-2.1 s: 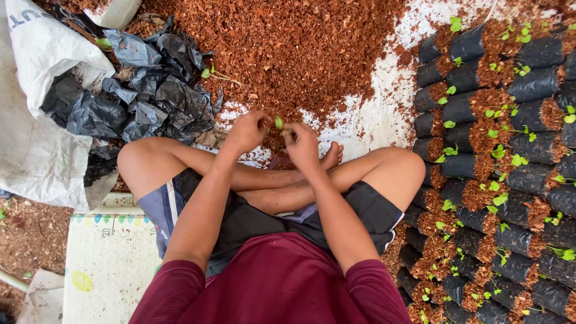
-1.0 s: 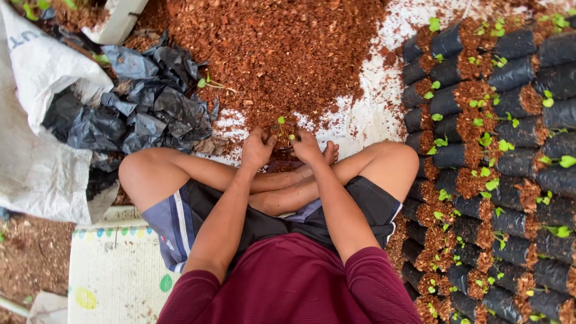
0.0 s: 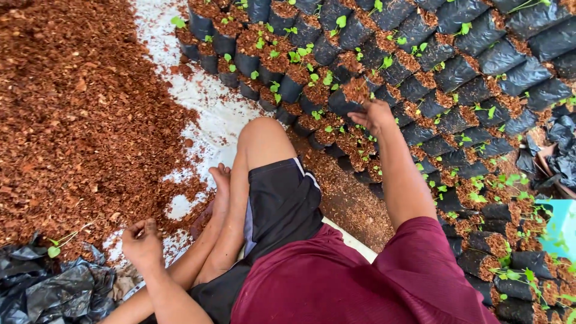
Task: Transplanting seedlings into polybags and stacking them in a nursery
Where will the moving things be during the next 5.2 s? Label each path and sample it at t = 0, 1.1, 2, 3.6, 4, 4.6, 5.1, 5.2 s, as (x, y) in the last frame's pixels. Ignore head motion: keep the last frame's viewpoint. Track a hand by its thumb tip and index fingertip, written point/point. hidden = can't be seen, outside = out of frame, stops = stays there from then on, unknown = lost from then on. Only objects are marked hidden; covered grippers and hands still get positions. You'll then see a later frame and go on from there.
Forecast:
black polybag with soil and seedling: (349, 96) (333, 110) (324, 101) hidden hidden hidden hidden hidden
black polybag: hidden hidden hidden hidden outside (153, 220) (163, 208) (162, 208)
left hand: (152, 222)/(143, 222) (159, 229)/(151, 227) (159, 222)/(151, 224) (43, 294)/(38, 296) (30, 319)/(17, 318) (134, 229)/(141, 226) (161, 221)/(160, 217) (151, 228)/(145, 222)
right hand: (366, 104)/(361, 104) (341, 114)/(344, 113) (344, 108)/(350, 113) unknown

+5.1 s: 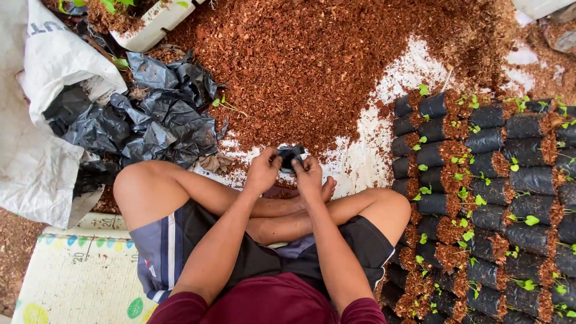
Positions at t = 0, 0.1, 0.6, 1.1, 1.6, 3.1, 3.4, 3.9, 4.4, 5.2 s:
left hand: (279, 163)/(281, 160) (273, 159)/(275, 152) (272, 161)/(274, 151) (268, 166)/(267, 155) (272, 170)/(272, 167) (273, 163)/(275, 160) (295, 147)/(298, 141) (306, 122)/(319, 119) (318, 143)/(306, 121) (277, 159)/(284, 151)
right hand: (294, 160)/(300, 166) (302, 171)/(307, 168) (296, 172)/(304, 160) (299, 171)/(304, 162) (297, 172)/(298, 167) (297, 175)/(287, 165) (297, 169)/(291, 160) (299, 167)/(301, 151) (292, 168)/(292, 157) (298, 172)/(302, 155)

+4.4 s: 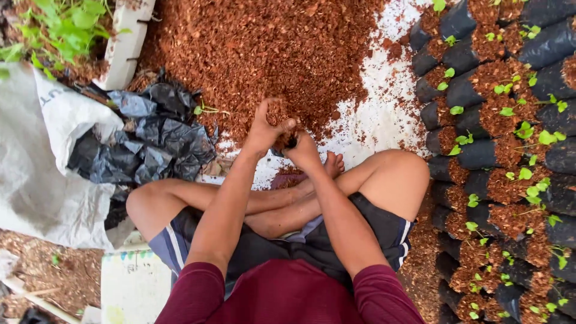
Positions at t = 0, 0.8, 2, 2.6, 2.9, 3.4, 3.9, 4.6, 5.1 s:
black polybag: (286, 142) (279, 147) (286, 151) (282, 152) (286, 162) (281, 158) (281, 155) (281, 153) (286, 152)
left hand: (296, 120)/(279, 99) (264, 148)/(269, 137) (285, 130)/(281, 131) (270, 148)/(268, 133) (277, 171)/(285, 161) (269, 167)/(278, 158) (274, 149)/(269, 142) (271, 148)/(272, 142) (306, 128)/(303, 85)
right hand: (283, 152)/(283, 140) (283, 157)/(285, 137) (280, 160)/(284, 140) (283, 160)/(283, 137) (284, 146)/(294, 139) (285, 145)/(289, 139) (283, 146)/(287, 139) (292, 145)/(291, 137) (291, 159)/(294, 147)

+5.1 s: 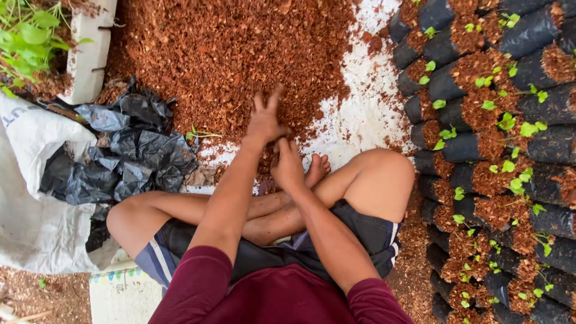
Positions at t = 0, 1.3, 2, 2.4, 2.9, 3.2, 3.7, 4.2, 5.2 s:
black polybag: (269, 158) (264, 168) (264, 162) (261, 163) (255, 174) (266, 169) (270, 174) stops
small green seedling: (194, 135) (194, 135) (192, 133) (223, 142) (239, 172) (255, 163) (260, 162) (264, 160) (267, 169)
left hand: (288, 131)/(281, 87) (262, 157)/(249, 136) (216, 138)/(216, 131) (218, 145)/(223, 138) (232, 173)/(236, 169) (252, 166)/(253, 160) (263, 167)/(264, 166) (233, 160)/(237, 149) (255, 159)/(276, 154)
right hand: (275, 164)/(277, 152) (273, 172)/(268, 150) (277, 155)/(279, 153) (270, 172)/(269, 157) (264, 192)/(261, 165) (283, 179)/(274, 162) (275, 186)/(269, 157) (276, 180)/(274, 164) (273, 179)/(280, 148)

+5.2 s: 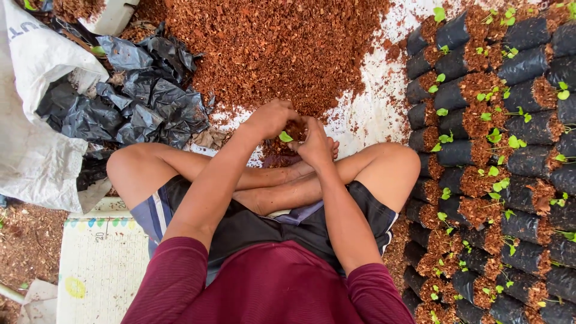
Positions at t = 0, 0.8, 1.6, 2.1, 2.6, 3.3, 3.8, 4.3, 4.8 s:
black polybag: (290, 138) (277, 144) (278, 144) (357, 122) (529, 282) (499, 257) (494, 255) (497, 256) (501, 261)
small green seedling: (286, 136) (289, 127) (290, 130) (365, 111) (525, 274) (494, 249) (487, 256) (490, 249) (487, 255)
left hand: (278, 123)/(298, 122) (274, 131)/(269, 115) (276, 130)/(268, 127) (248, 116)/(246, 113) (255, 125)/(253, 120) (255, 132)/(253, 125) (262, 134)/(259, 127) stops
right hand: (290, 147)/(302, 119) (293, 134)/(296, 120) (286, 136)/(298, 130) (361, 114)/(362, 114) (507, 272)/(508, 275) (478, 252)/(493, 261) (472, 254)/(487, 260) (470, 252)/(487, 254) (434, 252)/(434, 244)

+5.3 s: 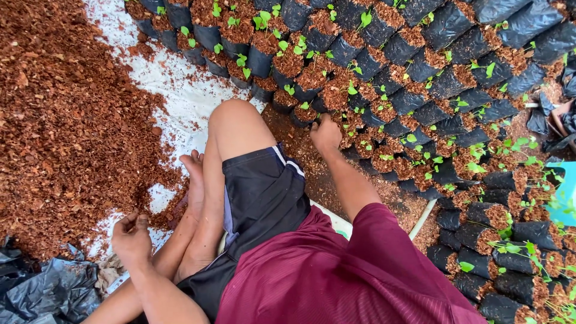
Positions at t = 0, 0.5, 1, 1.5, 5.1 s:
left hand: (144, 218)/(137, 217) (145, 219)/(138, 217) (146, 219)/(138, 218) (143, 217)/(133, 220) outside
right hand: (317, 127)/(320, 120) (318, 121)/(320, 117) (343, 117)/(340, 111) (343, 109)/(347, 113) unknown

